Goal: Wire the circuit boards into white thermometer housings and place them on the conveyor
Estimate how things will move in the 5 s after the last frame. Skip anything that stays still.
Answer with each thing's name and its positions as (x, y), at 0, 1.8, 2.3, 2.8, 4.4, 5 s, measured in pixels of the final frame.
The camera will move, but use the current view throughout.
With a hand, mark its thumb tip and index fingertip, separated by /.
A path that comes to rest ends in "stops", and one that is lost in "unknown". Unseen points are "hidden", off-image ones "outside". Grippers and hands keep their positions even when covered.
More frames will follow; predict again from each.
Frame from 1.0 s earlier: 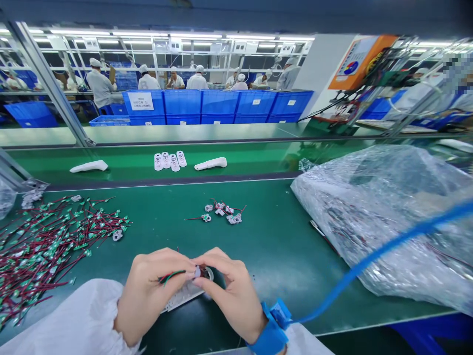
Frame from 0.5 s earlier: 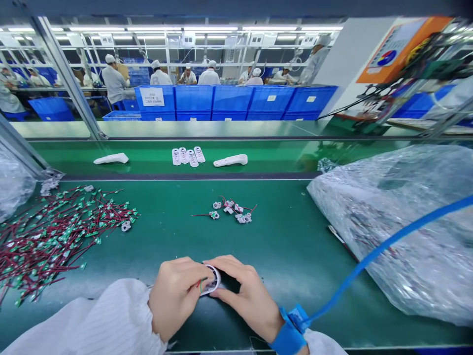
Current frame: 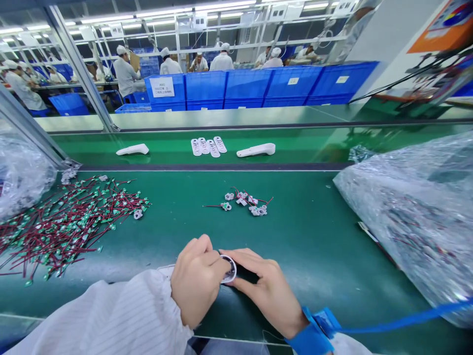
white thermometer housing: (224, 269) (198, 101) (222, 97) stops
gray holder with wired circuit board: (226, 206) (226, 206) (226, 206) (248, 195) hidden (274, 269)
metal sensor probe with wires: hidden hidden hidden hidden (296, 308) (281, 276)
left hand: (227, 259)/(227, 278) (203, 163)/(201, 168) (220, 205)/(222, 205) (251, 189)/(251, 193) (303, 285)/(295, 279) (283, 250)/(281, 288)

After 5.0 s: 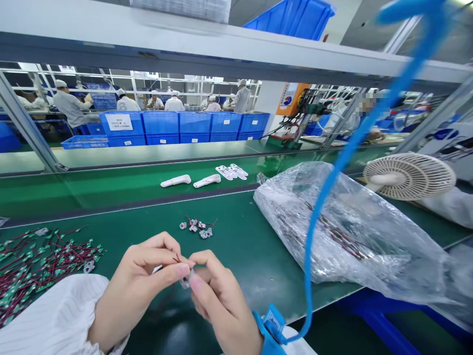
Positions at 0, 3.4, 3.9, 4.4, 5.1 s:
white thermometer housing: hidden (192, 302) (198, 301) (198, 301) (220, 302)
gray holder with wired circuit board: (185, 276) (171, 327) (201, 351) (218, 345) (229, 298)
metal sensor probe with wires: (190, 279) (178, 331) outside hidden hidden
left hand: (189, 262)/(190, 287) (167, 318)/(176, 321) outside/(213, 348) (217, 338)/(228, 338) (225, 292)/(237, 303)
right hand: (187, 272)/(180, 269) (190, 348)/(193, 293) outside (223, 354)/(225, 352) (219, 307)/(215, 295)

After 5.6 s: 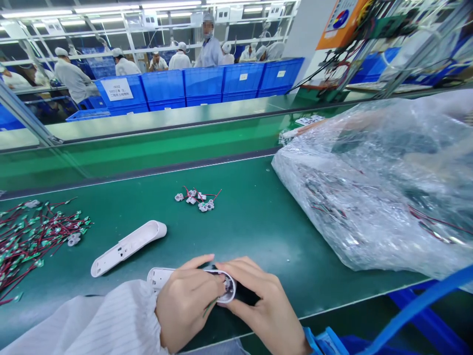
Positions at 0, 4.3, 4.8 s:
white thermometer housing: (194, 283) (203, 91) (203, 91)

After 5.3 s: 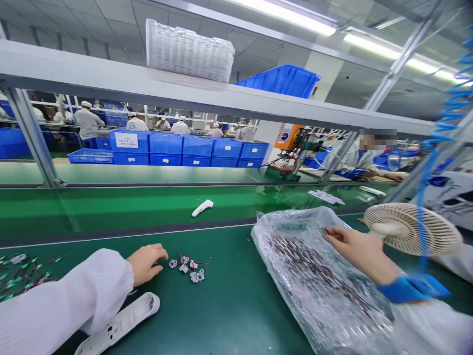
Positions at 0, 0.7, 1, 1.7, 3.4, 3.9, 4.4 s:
gray holder with wired circuit board: (173, 263) (162, 284) (161, 311) (151, 351) outside outside outside
metal sensor probe with wires: (327, 232) (187, 335) outside outside outside outside hidden
left hand: (161, 267)/(169, 264) (166, 276)/(164, 275) (164, 293)/(164, 307) (149, 330)/(151, 344) outside outside outside
right hand: (325, 231)/(329, 239) (182, 314)/(172, 329) outside outside unknown

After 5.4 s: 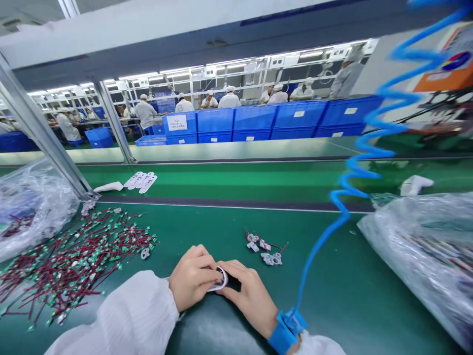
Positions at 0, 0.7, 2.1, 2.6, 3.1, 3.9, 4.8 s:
white thermometer housing: (214, 281) (210, 278) (289, 178) stops
clear plastic bag: (429, 261) (429, 261) hidden outside outside outside outside

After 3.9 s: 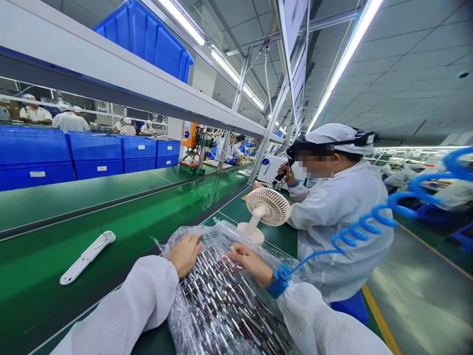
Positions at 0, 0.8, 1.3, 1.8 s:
clear plastic bag: (225, 291) (222, 293) (219, 292) (220, 299)
left hand: (200, 246)/(203, 237) (223, 281)/(218, 257) (207, 273)/(209, 268) (192, 305)/(194, 292)

